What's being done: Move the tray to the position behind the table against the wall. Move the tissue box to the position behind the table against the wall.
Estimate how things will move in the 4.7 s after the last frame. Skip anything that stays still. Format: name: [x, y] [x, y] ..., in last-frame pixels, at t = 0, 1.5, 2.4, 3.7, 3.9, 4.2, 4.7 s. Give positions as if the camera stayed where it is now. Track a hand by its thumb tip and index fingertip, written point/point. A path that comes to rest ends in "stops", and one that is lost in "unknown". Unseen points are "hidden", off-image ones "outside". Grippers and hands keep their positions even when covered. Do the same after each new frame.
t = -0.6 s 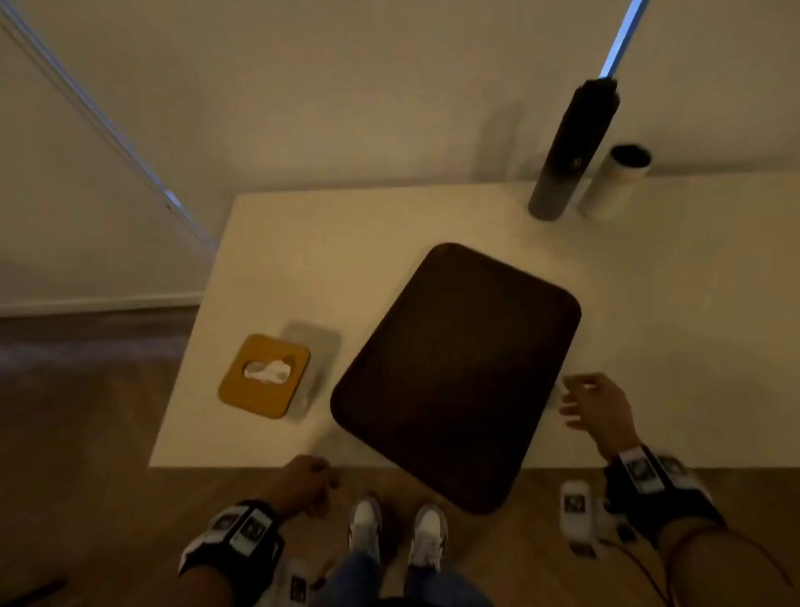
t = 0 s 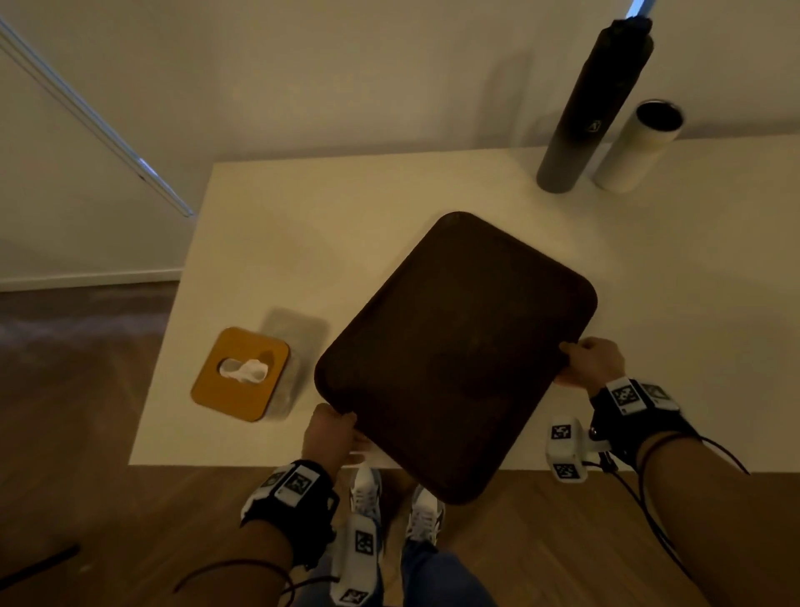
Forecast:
dark brown tray: [459, 350] [432, 219] [434, 215] [440, 212] stops
tissue box with orange lid: [241, 374] [241, 374] [241, 374] [241, 374] [243, 374] [241, 357] [214, 218]
left hand: [354, 415]/[350, 415] [323, 195]/[326, 182] [328, 187]/[330, 174] [194, 352]/[206, 360] [205, 363]/[214, 363] [205, 342]/[218, 344] [188, 202]/[196, 212]
right hand: [557, 345]/[560, 359] [541, 267]/[553, 262] [538, 266]/[550, 259] [311, 354]/[317, 345] [274, 360]/[290, 339] [260, 343]/[281, 326] [238, 208]/[254, 205]

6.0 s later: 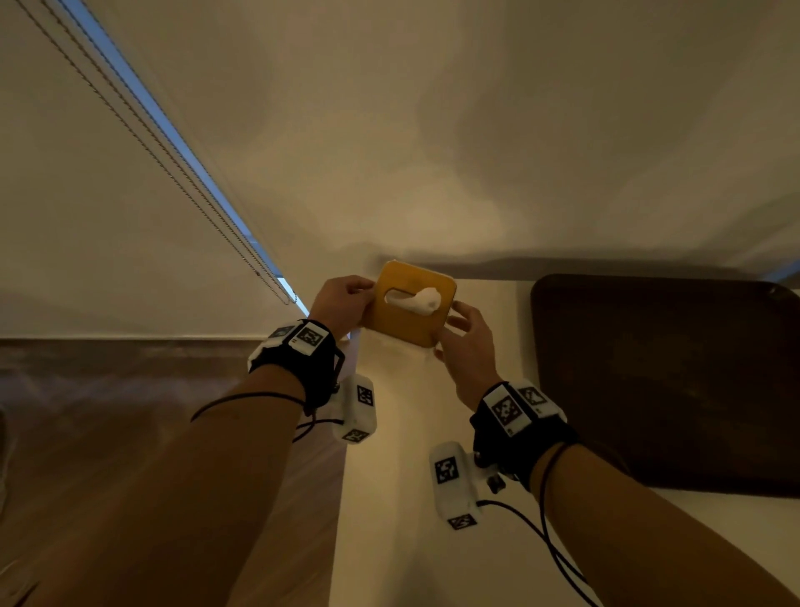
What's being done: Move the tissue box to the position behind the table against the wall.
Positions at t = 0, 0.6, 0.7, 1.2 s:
right hand: [434, 327]/[449, 305] [440, 312]/[441, 285] stops

